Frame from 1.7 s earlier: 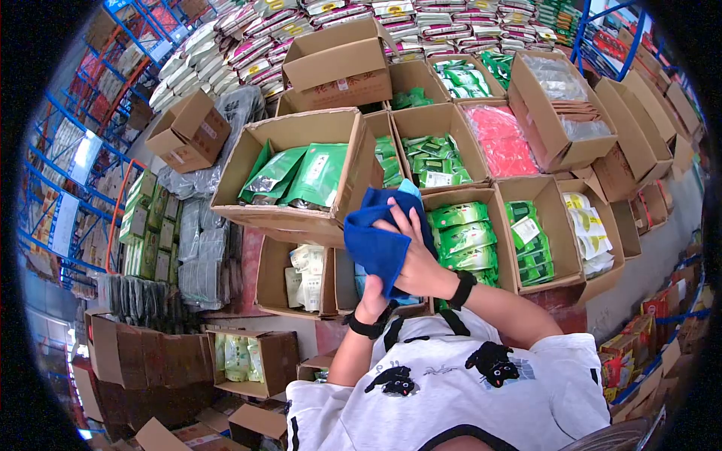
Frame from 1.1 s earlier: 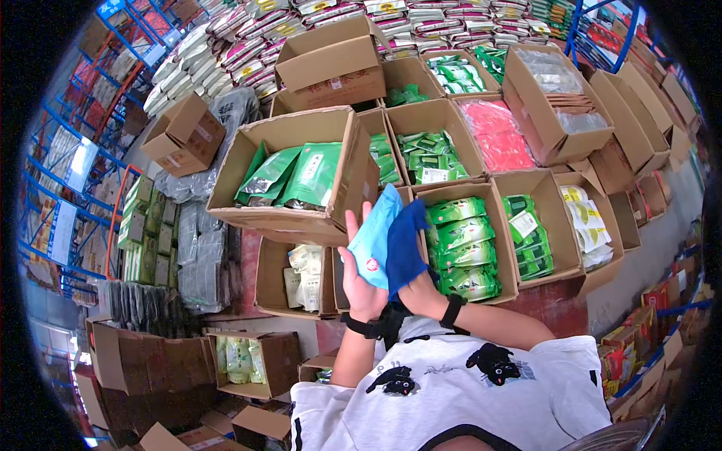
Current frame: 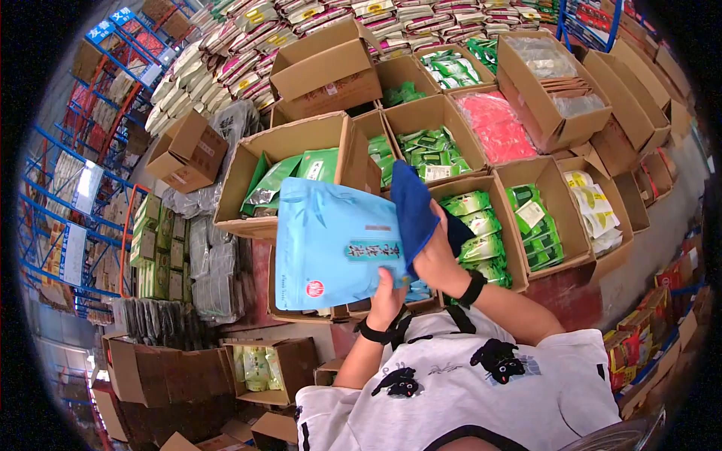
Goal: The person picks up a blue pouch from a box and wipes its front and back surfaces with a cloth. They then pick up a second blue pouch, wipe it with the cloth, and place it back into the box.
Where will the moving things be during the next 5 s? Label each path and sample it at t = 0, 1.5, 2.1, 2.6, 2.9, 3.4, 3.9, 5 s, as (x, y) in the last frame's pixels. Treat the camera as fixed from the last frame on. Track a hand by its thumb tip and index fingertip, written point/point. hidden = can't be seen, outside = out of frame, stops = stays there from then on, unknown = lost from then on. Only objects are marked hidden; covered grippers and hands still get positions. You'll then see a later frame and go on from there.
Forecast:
dark blue cloth: (417, 214) (383, 271) (385, 276) (388, 203) (385, 241) (396, 203) (383, 286) (393, 284)
light blue pouch: (341, 245) (349, 217) (369, 230) (398, 263) (373, 262) (372, 265) (342, 247) (336, 260)
left hand: (379, 268)/(396, 240) (367, 253)/(372, 230) (355, 256)/(379, 236) (398, 297)/(386, 247) (371, 293)/(374, 256) (352, 293)/(374, 255) (332, 276)/(355, 241) (342, 290)/(313, 264)
right hand: (407, 240)/(398, 214) (383, 300)/(370, 258) (386, 305)/(368, 272) (377, 211)/(363, 191) (383, 264)/(369, 245) (384, 231)/(379, 196) (384, 310)/(362, 288) (374, 282)/(370, 260)

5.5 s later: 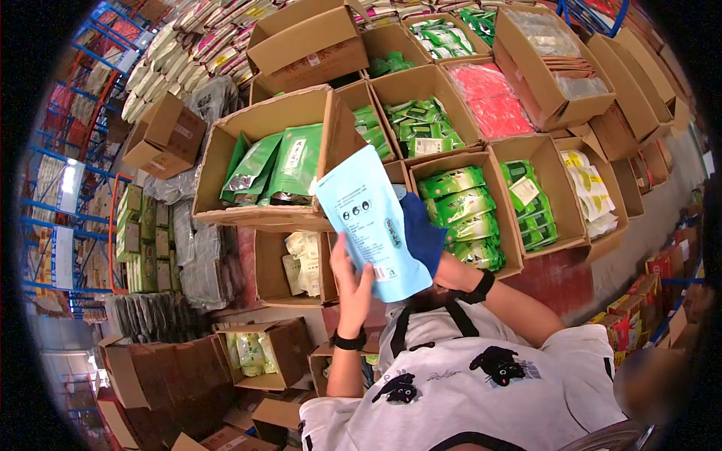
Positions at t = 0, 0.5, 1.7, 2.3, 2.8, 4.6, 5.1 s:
dark blue cloth: (422, 235) (388, 273) (401, 242) (424, 258) (450, 246) (442, 219) (462, 230)
light blue pouch: (371, 225) (354, 210) (371, 230) (326, 238) (368, 229) (320, 264) (352, 277)
left hand: (369, 264)/(340, 236) (348, 260)/(359, 231) (348, 259)/(372, 235) (336, 280)/(332, 245) (385, 264)/(379, 241) (349, 297)/(335, 277) (362, 292)/(357, 285)
right hand: (409, 240)/(392, 226) (381, 302)/(362, 272) (396, 278)/(381, 240) (413, 268)/(400, 240) (434, 249)/(432, 224) (428, 212)/(403, 188) (484, 211)/(460, 199)

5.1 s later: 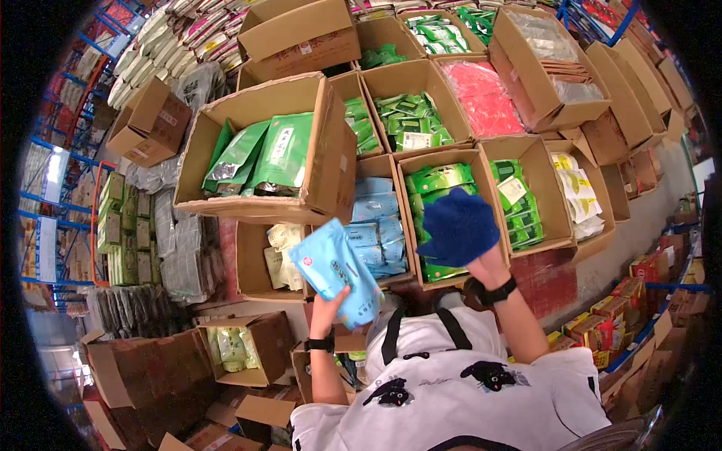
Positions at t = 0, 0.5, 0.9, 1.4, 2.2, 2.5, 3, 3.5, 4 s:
dark blue cloth: (459, 228) (444, 244) (414, 266) (423, 255) (429, 248) (426, 256) (430, 243) (431, 176) (406, 180)
light blue pouch: (337, 273) (353, 273) (355, 256) (363, 251) (363, 251) (363, 251) (363, 251) hidden hidden
light blue pouch: (375, 207) (375, 207) (375, 207) (375, 207) (361, 211) (382, 209) (384, 240) (393, 243) (380, 272)
left hand: (350, 289)/(343, 282) (358, 263)/(362, 268) (356, 258)/(361, 263) (368, 224)/(365, 222) (351, 219)/(346, 215) (376, 227)/(370, 229) (381, 250)/(378, 240) (384, 270)/(378, 230) (377, 284)/(371, 227)
right hand: (483, 210)/(458, 196) (438, 236)/(430, 227) (399, 266)/(400, 265) (410, 256)/(408, 253) (414, 247)/(415, 243) (413, 256)/(414, 248) (413, 261)/(417, 237) (422, 179)/(424, 150) (406, 196)/(402, 157)

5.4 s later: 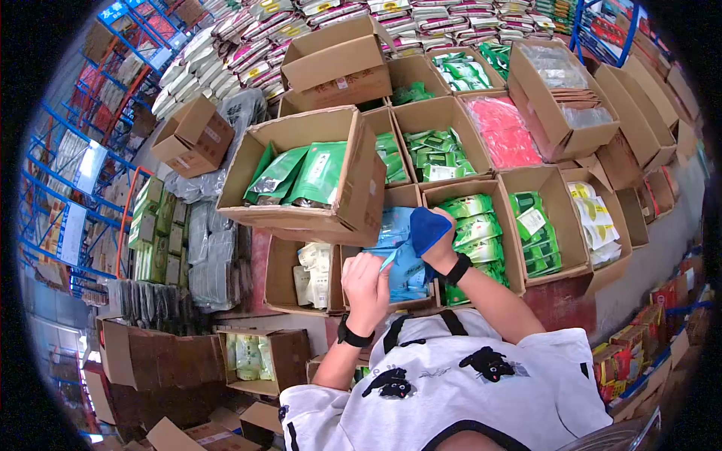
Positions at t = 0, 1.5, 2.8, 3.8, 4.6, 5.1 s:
dark blue cloth: (428, 230) (426, 235) (419, 254) (443, 225) (422, 212) (422, 249)
light blue pouch: (397, 259) (391, 259) (392, 266) (371, 240) (381, 213) (370, 208)
left hand: (390, 262)/(384, 269) (360, 253)/(356, 245) (382, 262)/(384, 256) (351, 248)/(349, 231) (359, 232)/(374, 211) (313, 230)/(337, 202)
right hand: (412, 225)/(413, 222) (412, 246)/(414, 243) (427, 253)/(428, 249) (437, 232)/(439, 222) (386, 231)/(403, 194) (422, 271)/(416, 255)

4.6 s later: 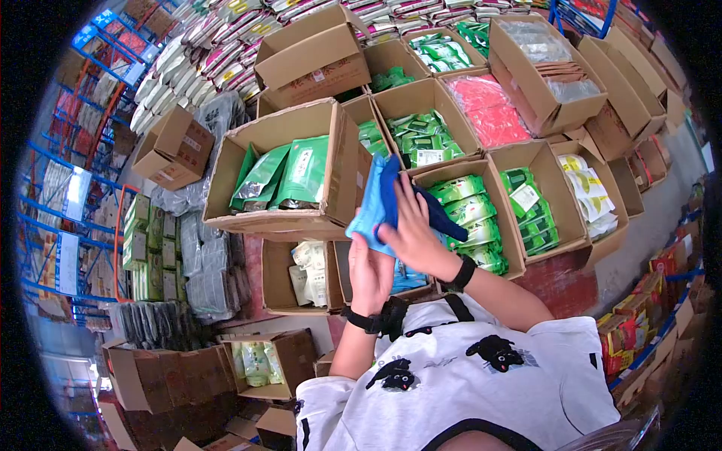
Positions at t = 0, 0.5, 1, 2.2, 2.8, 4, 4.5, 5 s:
dark blue cloth: (415, 205) (418, 241) (437, 229) (413, 234) (419, 242) (386, 252) (411, 198) (400, 259)
light blue pouch: (372, 212) (360, 206) (361, 203) (388, 222) (392, 243) (350, 224) (381, 242) (339, 229)
left hand: (351, 233)/(364, 209) (301, 236)/(324, 204) (335, 256)/(333, 214) (410, 280)/(393, 247) (405, 280)/(395, 252) (334, 254)/(363, 239) (350, 252)/(375, 240) (313, 252)/(336, 231)
right hand: (380, 230)/(394, 187) (420, 263)/(412, 248) (419, 243)/(421, 203) (402, 277)/(392, 222) (405, 293)/(389, 250) (380, 311)/(356, 275) (408, 224)/(389, 187) (410, 291)/(384, 248)

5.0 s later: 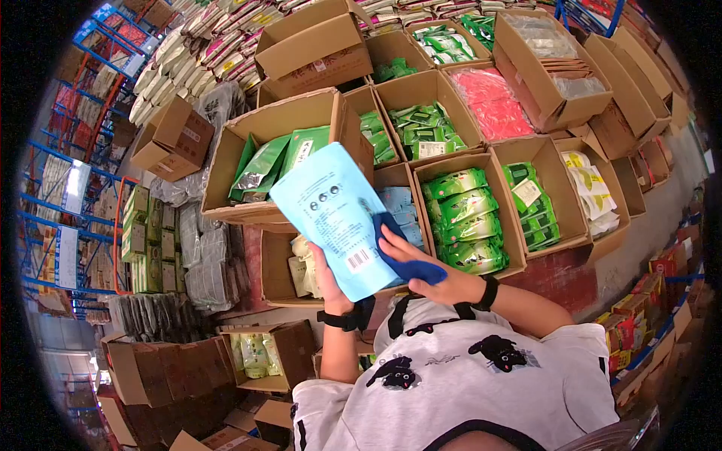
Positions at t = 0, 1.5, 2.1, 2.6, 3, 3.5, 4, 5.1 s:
dark blue cloth: (403, 254) (400, 267) (382, 234) (396, 229) (404, 222) (437, 259) (451, 235) (386, 238)
light blue pouch: (340, 221) (354, 216) (366, 217) (391, 241) (370, 231) (333, 236) (346, 242) (384, 219)
left hand: (313, 244)/(336, 223) (348, 246)/(387, 225) (360, 243)/(387, 227) (377, 247)/(403, 235) (368, 244)/(385, 234) (323, 255)/(354, 232) (326, 260)/(348, 243) (372, 228)/(407, 213)
right hand: (413, 288)/(386, 242) (408, 323)/(378, 290) (373, 296)/(347, 262) (398, 270)/(376, 241) (399, 249)/(395, 205) (456, 223)/(425, 236) (484, 200)/(440, 207) (406, 262)/(382, 214)

